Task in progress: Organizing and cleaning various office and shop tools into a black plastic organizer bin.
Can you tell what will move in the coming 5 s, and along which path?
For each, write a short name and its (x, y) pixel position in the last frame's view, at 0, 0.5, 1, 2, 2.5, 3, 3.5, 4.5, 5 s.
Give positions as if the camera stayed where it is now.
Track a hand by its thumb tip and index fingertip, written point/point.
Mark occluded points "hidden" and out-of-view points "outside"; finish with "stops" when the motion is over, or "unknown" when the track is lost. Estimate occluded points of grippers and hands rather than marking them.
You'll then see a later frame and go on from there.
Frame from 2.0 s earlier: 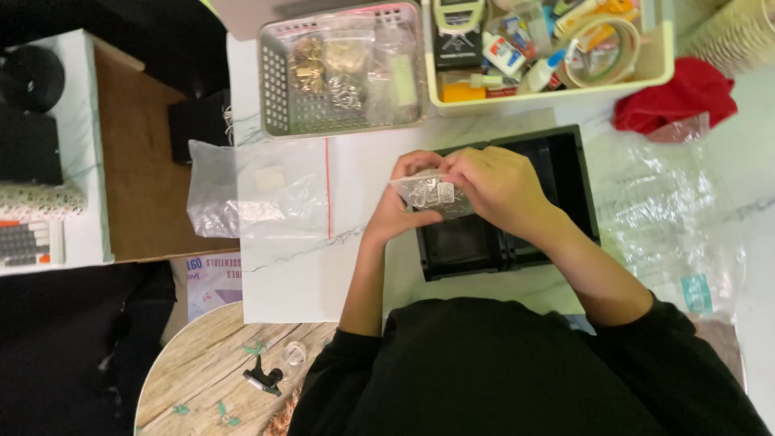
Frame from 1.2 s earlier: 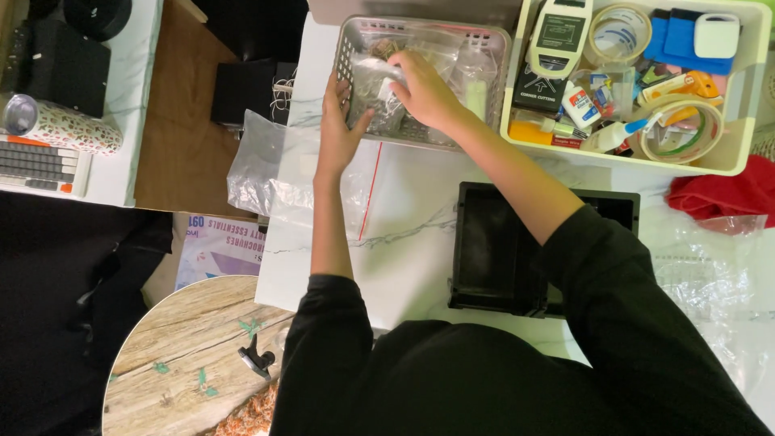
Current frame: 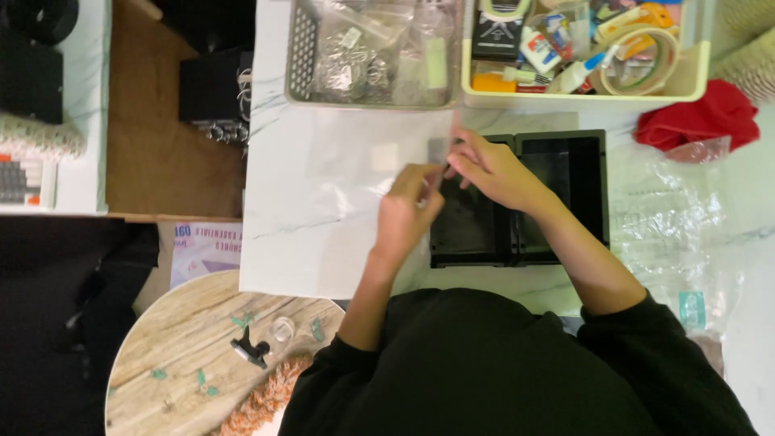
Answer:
clear zip bag with red seal: (378, 163) (533, 209) (562, 202) (555, 207) stops
clear bag with teal label: (672, 242) (672, 242) (672, 242) outside (733, 200) (531, 163) (559, 183) (548, 183) (538, 185)
left hand: (436, 193)/(437, 169) (459, 130)/(448, 104) (460, 115)/(457, 125) (633, 180)/(661, 104) (658, 148)/(663, 131) (415, 49)/(420, 85) (473, 130)/(459, 110) (440, 193)/(436, 182) (412, 191)/(408, 186)
right hand: (454, 159)/(448, 134) (606, 185)/(585, 186) (664, 171)/(653, 194) outside (703, 147)/(745, 132) (753, 167)/(766, 172) (747, 164)/(745, 171) (504, 91)/(518, 93) (535, 93)/(542, 95)

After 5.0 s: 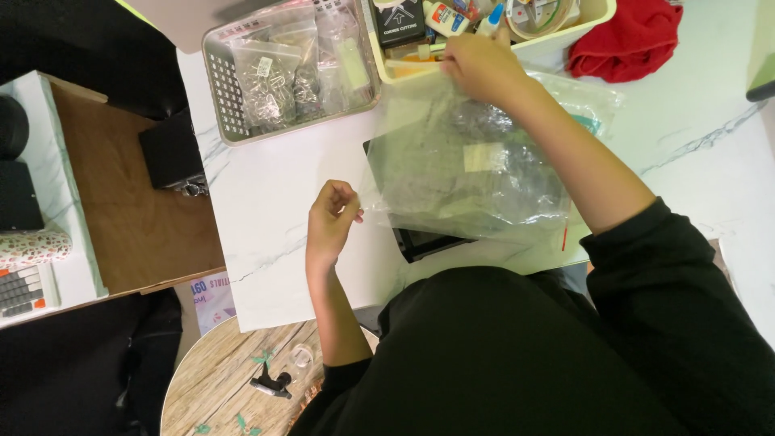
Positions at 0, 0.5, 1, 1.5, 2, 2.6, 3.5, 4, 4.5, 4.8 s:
clear zip bag with red seal: (478, 176) (478, 176) (479, 148) (485, 146) (482, 137) (480, 142) (496, 149) (475, 162) (512, 129) (516, 127)
clear bag with teal label: (484, 155) (488, 137) (498, 125) (482, 132) (480, 124) (482, 120) (493, 138) (481, 155) (506, 112) (508, 111)
left hand: (358, 201)/(353, 197) (456, 183)/(452, 168) (577, 176)/(596, 155) (601, 98)/(611, 75) (604, 81)/(598, 79) (580, 26)/(573, 24) (582, 87)/(597, 58) (481, 131)/(490, 98) (469, 81)/(465, 69) (460, 124)/(456, 81)
right hand: (447, 70)/(457, 69) (575, 122)/(584, 107) (593, 203)/(586, 191) (573, 211)/(578, 195) (556, 211)/(563, 194) (571, 208)/(580, 209) (576, 187)/(596, 168) (571, 180)/(582, 180) (606, 145)/(588, 112) (560, 135)/(561, 86)

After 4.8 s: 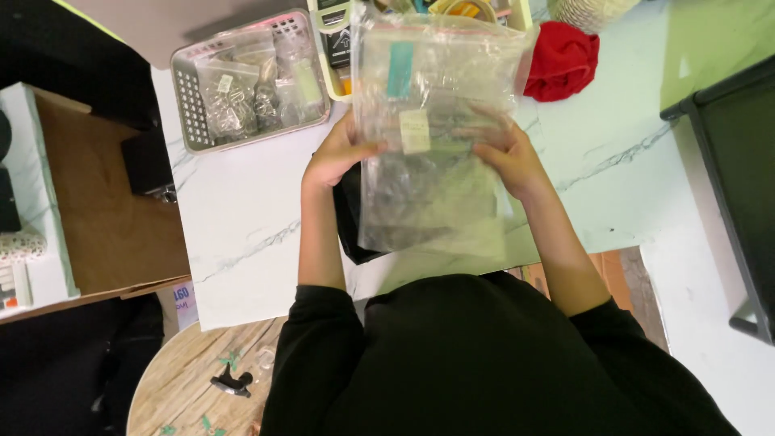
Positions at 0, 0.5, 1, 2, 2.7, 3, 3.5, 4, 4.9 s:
clear zip bag with red seal: (436, 145) (407, 173) (365, 184) (275, 192) (267, 182) (261, 173) stops
clear bag with teal label: (430, 131) (405, 181) (369, 191) (280, 199) (267, 187) (264, 177) (260, 175) stops
black two-compartment organizer bin: (418, 188) (418, 188) (418, 188) (418, 188) (418, 188) (418, 188) (418, 188) (411, 151) (438, 139)
gray perforated basket: (249, 80) (249, 80) (249, 80) (263, 86) (263, 79) (259, 74) (269, 73) (275, 75) (275, 75)
left hand: (380, 141)/(378, 102) (319, 138)/(325, 136) (289, 168)/(290, 151) (253, 188)/(234, 181) (251, 165)/(231, 161) (288, 158)/(243, 150) (282, 154)/(235, 150) (359, 176)/(330, 147) (369, 141)/(353, 119)
right hand: (476, 153)/(478, 110) (480, 154)/(484, 157) (409, 154)/(377, 172) (281, 135)/(272, 135) (278, 129)/(274, 127) (267, 120)/(264, 115) (288, 131)/(283, 128) (418, 122)/(404, 101) (511, 137)/(496, 105)

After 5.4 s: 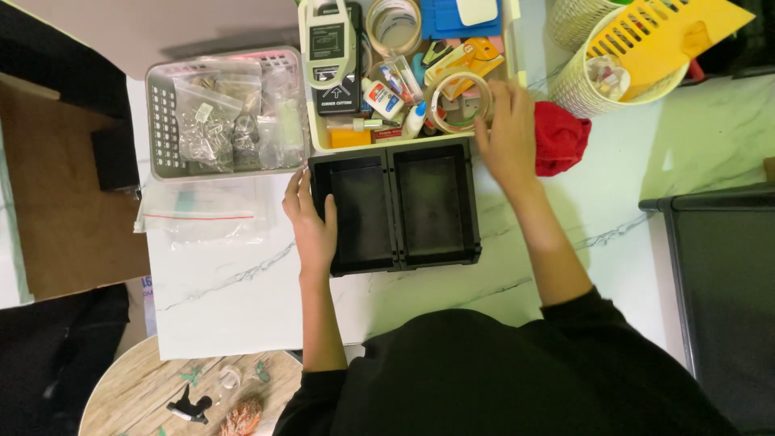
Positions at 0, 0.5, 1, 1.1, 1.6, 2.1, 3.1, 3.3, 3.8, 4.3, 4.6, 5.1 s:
black two-compartment organizer bin: (395, 206) (376, 208) (376, 208) (376, 208) (376, 208) (376, 208) (376, 208) (376, 208) (376, 208) (376, 208) (337, 231) (295, 266)
large masking tape roll: (461, 103) (434, 103) (429, 96) (429, 103) (403, 101) stops
red cloth: (561, 138) (561, 138) (561, 138) (561, 138) (522, 151) (467, 185) hidden hidden (418, 217) stops
orange fluffy duster: (242, 418) (242, 418) (242, 418) (242, 418) (242, 418) (242, 418) outside outside outside (301, 318) (347, 274) (329, 280)
left hand: (330, 197)/(306, 173) (341, 187)/(330, 162) (381, 203)/(364, 161) (386, 208)/(371, 167) (391, 220)/(379, 183) (345, 283)/(336, 255) outside outside outside (280, 308)/(275, 291) (291, 249)/(275, 242) (269, 279)/(261, 281)
right hand: (479, 120)/(493, 82) (448, 93)/(453, 67) (438, 105)/(449, 62) (444, 118)/(450, 80) (509, 177)/(520, 152) (428, 254)/(417, 228) (286, 417)/(256, 418) (309, 417)/(295, 413) outside (361, 346)/(354, 301) (390, 282)/(379, 262) (343, 270)/(317, 267)

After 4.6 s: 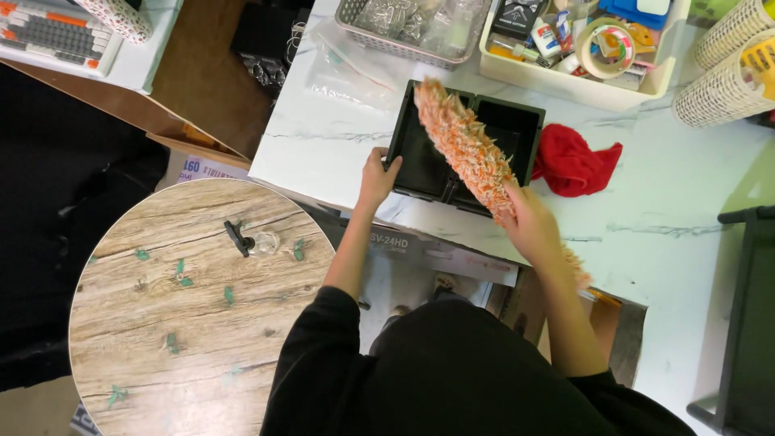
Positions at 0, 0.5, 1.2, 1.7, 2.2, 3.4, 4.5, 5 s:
black two-compartment organizer bin: (465, 150) (441, 137) (284, 137) (265, 141) (259, 147) (255, 161) (286, 159) (292, 163)
orange fluffy duster: (487, 167) (482, 152) (408, 165) (398, 187) (396, 129) (440, 166) (420, 182) (412, 197)
left hand: (398, 157)/(385, 147) (384, 157)/(376, 154) (287, 183)/(270, 196) (276, 185)/(261, 193) (281, 187)/(260, 205) (261, 193)/(247, 214) (269, 199)/(254, 210) (271, 196)/(253, 210)
right hand: (501, 211)/(507, 182) (482, 163)/(460, 149) (399, 164)/(374, 169) (395, 178)/(364, 183) (394, 132)/(366, 130) (431, 165)/(420, 149) (409, 185)/(390, 174) (413, 197)/(391, 182)

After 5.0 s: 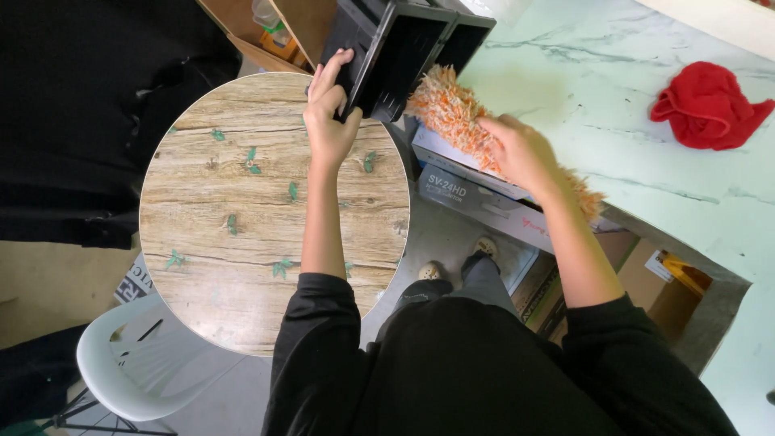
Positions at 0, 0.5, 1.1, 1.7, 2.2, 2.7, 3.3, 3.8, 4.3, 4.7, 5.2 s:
black two-compartment organizer bin: (407, 58) (403, 60) (351, 118) (394, 165) (338, 92) (382, 95) (504, 112) (601, 133) (622, 126) (657, 129) (700, 96)
red cloth: (710, 107) (710, 107) (710, 107) (710, 107) (710, 107) (710, 107) (710, 107) (710, 107) outside outside outside
orange fluffy duster: (499, 143) (504, 155) (461, 131) (495, 125) (441, 189) (366, 196) (374, 217) stops
left hand: (354, 107)/(336, 117) (348, 118)/(330, 129) (311, 118)/(302, 82) (334, 153)/(331, 133) (302, 152)/(296, 142) (325, 156)/(331, 145) (413, 117)/(411, 126) (523, 113)/(516, 106) (565, 93)/(546, 82) (615, 78)/(587, 75) (695, 56)/(698, 35)
right hand: (496, 145)/(477, 123) (507, 160)/(491, 140) (514, 155)/(497, 131) (525, 143)/(512, 120) (440, 195)/(423, 184) (413, 185)/(404, 165) (617, 145)/(610, 134) (674, 180)/(670, 177) (706, 181)/(742, 143) (750, 186)/outside (771, 64)/outside

